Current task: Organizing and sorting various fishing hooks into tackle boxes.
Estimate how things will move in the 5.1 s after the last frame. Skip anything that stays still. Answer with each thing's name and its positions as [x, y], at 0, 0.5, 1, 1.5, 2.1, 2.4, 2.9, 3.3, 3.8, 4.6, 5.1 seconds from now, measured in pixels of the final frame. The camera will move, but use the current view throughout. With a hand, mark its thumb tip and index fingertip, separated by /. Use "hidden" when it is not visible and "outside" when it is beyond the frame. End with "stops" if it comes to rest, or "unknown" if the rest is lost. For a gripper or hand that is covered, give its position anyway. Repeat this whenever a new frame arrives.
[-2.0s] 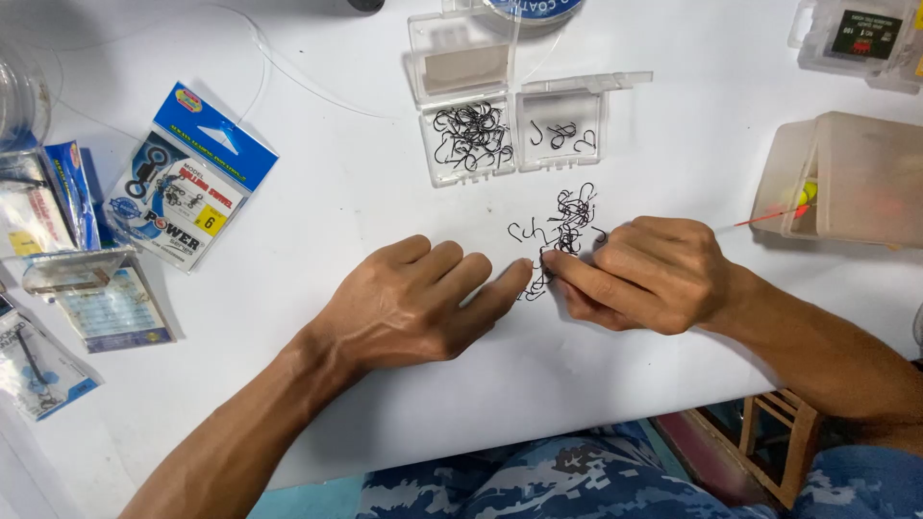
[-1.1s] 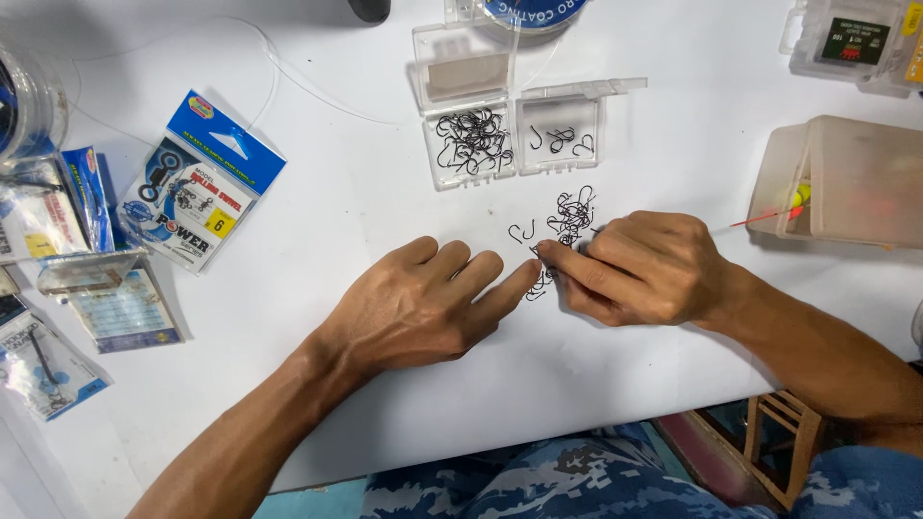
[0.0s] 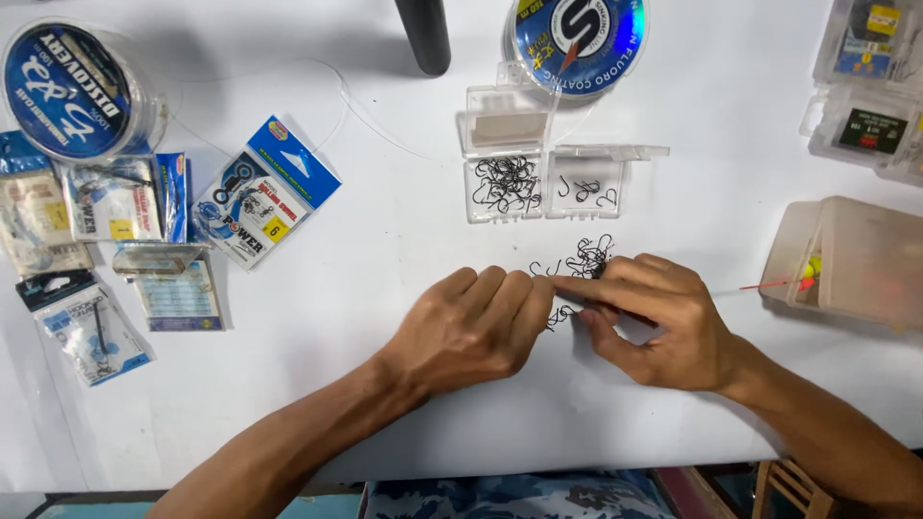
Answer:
tangled bunch of black fishing hooks: [588, 258] [592, 263] [599, 249] [599, 261] [594, 261] [590, 269] hidden hidden hidden [600, 273] [600, 273]
black fishing hook: [536, 236] [512, 169] hidden hidden hidden hidden hidden hidden hidden hidden hidden
black fishing hook: hidden hidden hidden hidden hidden [563, 255] [554, 254] [550, 249] [552, 221] [556, 175] [556, 175]
left hand: [529, 291]/[513, 310] [502, 186]/[507, 171] [541, 277]/[544, 276] [546, 279]/[583, 255] [536, 274]/[547, 267] [539, 274]/[554, 262] [531, 273]/[547, 261] [533, 261]/[555, 254] [557, 252]/[549, 255] [509, 270]/[534, 262] [512, 274]/[526, 269]
right hand: [582, 307]/[555, 278] [597, 291]/[585, 268] [585, 297]/[572, 276] [593, 304]/[597, 276] [588, 302]/[595, 279] [589, 279]/[597, 261] [572, 284]/[572, 266] [570, 296]/[568, 269] [584, 291]/[577, 270] [566, 299]/[554, 266] [571, 298]/[561, 264]

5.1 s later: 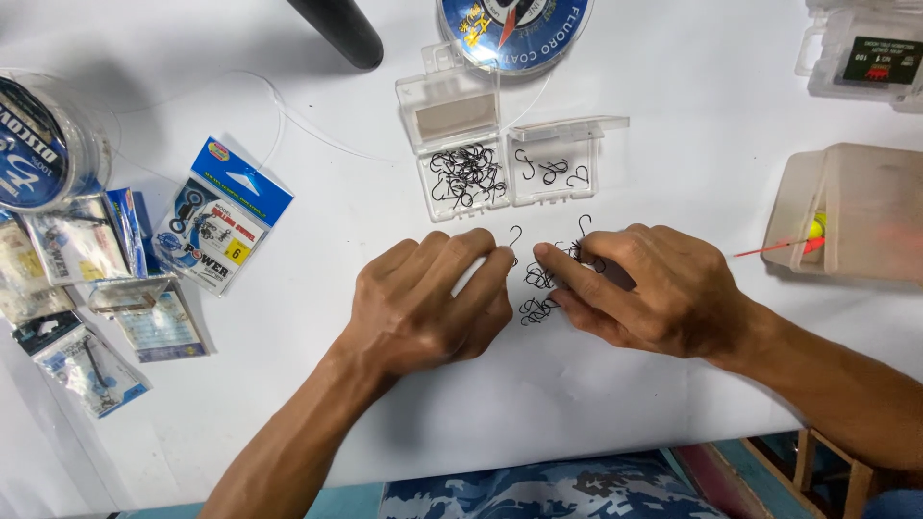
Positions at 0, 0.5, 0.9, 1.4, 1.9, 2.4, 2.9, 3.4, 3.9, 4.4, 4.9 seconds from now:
black fishing hook: [515, 235] [535, 247] [534, 246] [537, 247] [485, 176] hidden hidden hidden hidden hidden hidden
black fishing hook: hidden hidden hidden hidden hidden hidden hidden hidden [544, 248] [541, 248] [531, 162]
left hand: [486, 267]/[500, 260] [496, 269]/[513, 256] [507, 274]/[529, 259] [511, 275]/[528, 256] [468, 234]/[492, 214] [500, 276]/[527, 258] [497, 262]/[523, 235] [517, 272]/[543, 262] [516, 269]/[531, 252] [524, 276]/[530, 266] [525, 243]/[531, 195]
right hand: [559, 283]/[543, 249] [560, 276]/[551, 250] [558, 278]/[545, 248] [564, 282]/[550, 245] [580, 264]/[563, 237] [561, 271]/[541, 244] [596, 268]/[574, 233] [571, 267]/[565, 233] [582, 271]/[570, 243] [568, 273]/[552, 245] [598, 253]/[587, 238]

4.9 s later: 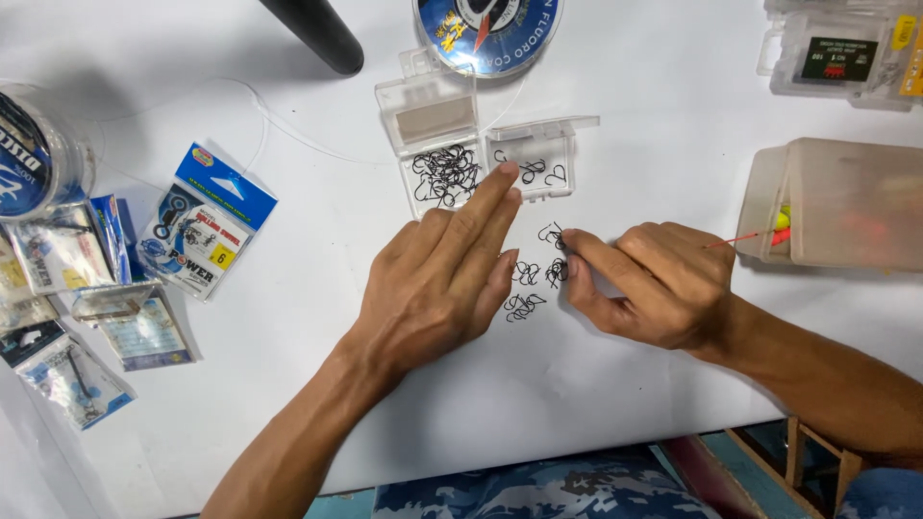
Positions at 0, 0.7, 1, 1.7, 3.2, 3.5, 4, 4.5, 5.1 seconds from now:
black fishing hook: hidden [537, 234] [532, 236] [530, 178] hidden hidden hidden hidden hidden
left hand: [510, 242]/[513, 194] [513, 261]/[527, 248] [510, 258]/[526, 244] [515, 255]/[535, 212] [525, 283]/[544, 269] [533, 292]/[556, 269] [513, 280]/[527, 268] [538, 297]/[527, 288] [543, 299]/[547, 282]
right hand: [580, 249]/[569, 235] [572, 248]/[556, 232] [565, 245]/[543, 232] [589, 245]/[570, 227] [599, 241]/[571, 228] [609, 245]/[576, 236] [614, 256]/[569, 247] [633, 259]/[586, 247] [620, 291]/[579, 278]

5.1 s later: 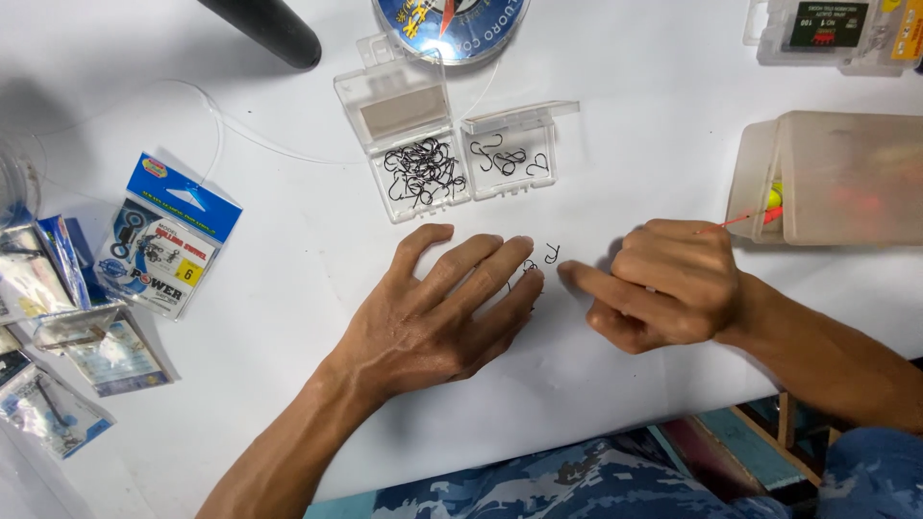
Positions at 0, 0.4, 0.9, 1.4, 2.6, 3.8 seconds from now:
black fishing hook: [552, 254] [550, 256] [543, 254] [443, 181] hidden hidden
black fishing hook: hidden hidden hidden [547, 238] [485, 176] hidden
left hand: [527, 297]/[531, 279] [532, 304]/[537, 278] [550, 320]/[543, 277] [477, 249]/[459, 212] [493, 263]/[497, 220] [507, 283]/[542, 258]
right hand: [607, 284]/[565, 271] [591, 271]/[561, 247] [616, 254]/[564, 245] [619, 259]/[553, 248] [597, 255]/[546, 254] [568, 257]/[546, 243]

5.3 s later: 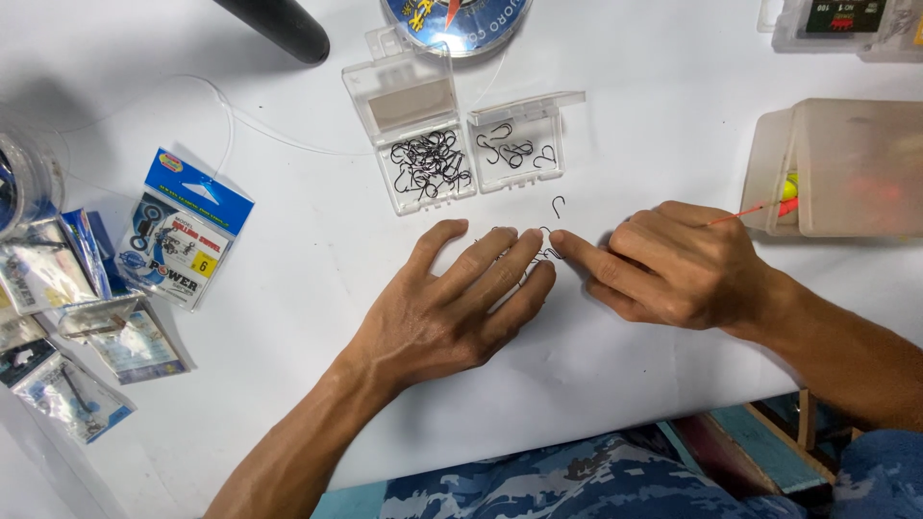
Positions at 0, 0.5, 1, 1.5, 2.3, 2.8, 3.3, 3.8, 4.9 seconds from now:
black fishing hook: [558, 206] [558, 206] [560, 205] [544, 222] [447, 157] hidden hidden hidden hidden
black fishing hook: [545, 234] [541, 237] [509, 167] hidden hidden hidden hidden hidden hidden
left hand: [524, 281]/[540, 270] [523, 275]/[537, 250] [542, 289]/[520, 212] [534, 292]/[535, 236] [494, 251]/[467, 200] [519, 281]/[534, 269] [528, 292]/[528, 280] [529, 290]/[543, 267] [536, 303]/[534, 246]
right hand: [569, 244]/[557, 231] [564, 240]/[548, 232] [612, 227]/[561, 213] [567, 236]/[548, 229] [591, 249]/[560, 246] [564, 250]/[578, 251] [573, 245]/[560, 233] [583, 258]/[563, 249] [606, 251]/[565, 246]

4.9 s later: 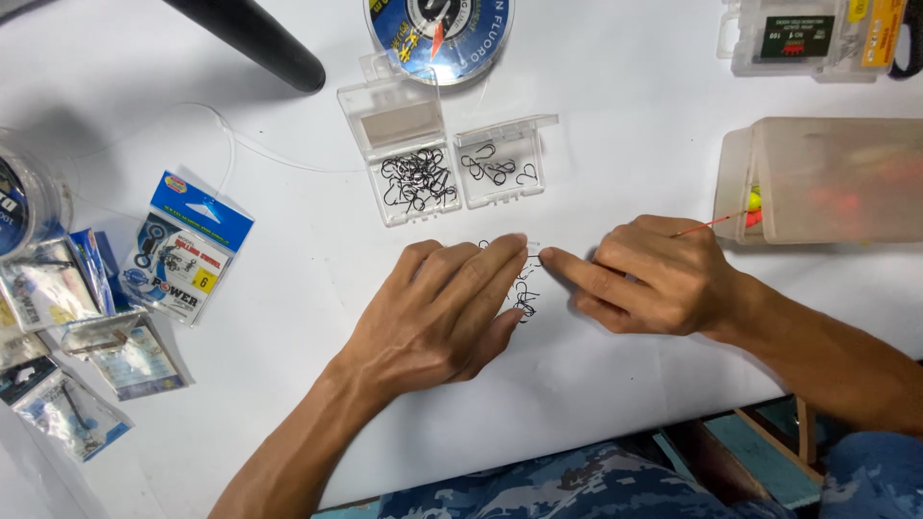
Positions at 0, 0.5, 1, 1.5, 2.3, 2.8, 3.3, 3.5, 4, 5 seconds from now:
black fishing hook: [534, 251] [529, 243] [529, 241] [527, 249] [430, 180] hidden hidden hidden hidden hidden
left hand: [523, 308]/[519, 253] [512, 289]/[525, 259] [509, 286]/[526, 268] [510, 291]/[533, 266] [406, 230]/[439, 195] [394, 186]/[401, 173] [480, 268]/[491, 250] [522, 299]/[527, 280] [419, 217]/[432, 191] [485, 281]/[491, 272]
right hand: [588, 258]/[549, 254] [566, 254]/[528, 242] [577, 251]/[542, 240] [534, 253]/[543, 243] [530, 268]/[528, 260] [536, 262]/[543, 264] [542, 261]/[552, 258] [550, 257]/[552, 251] [542, 257]/[543, 263] [562, 187]/[553, 153]

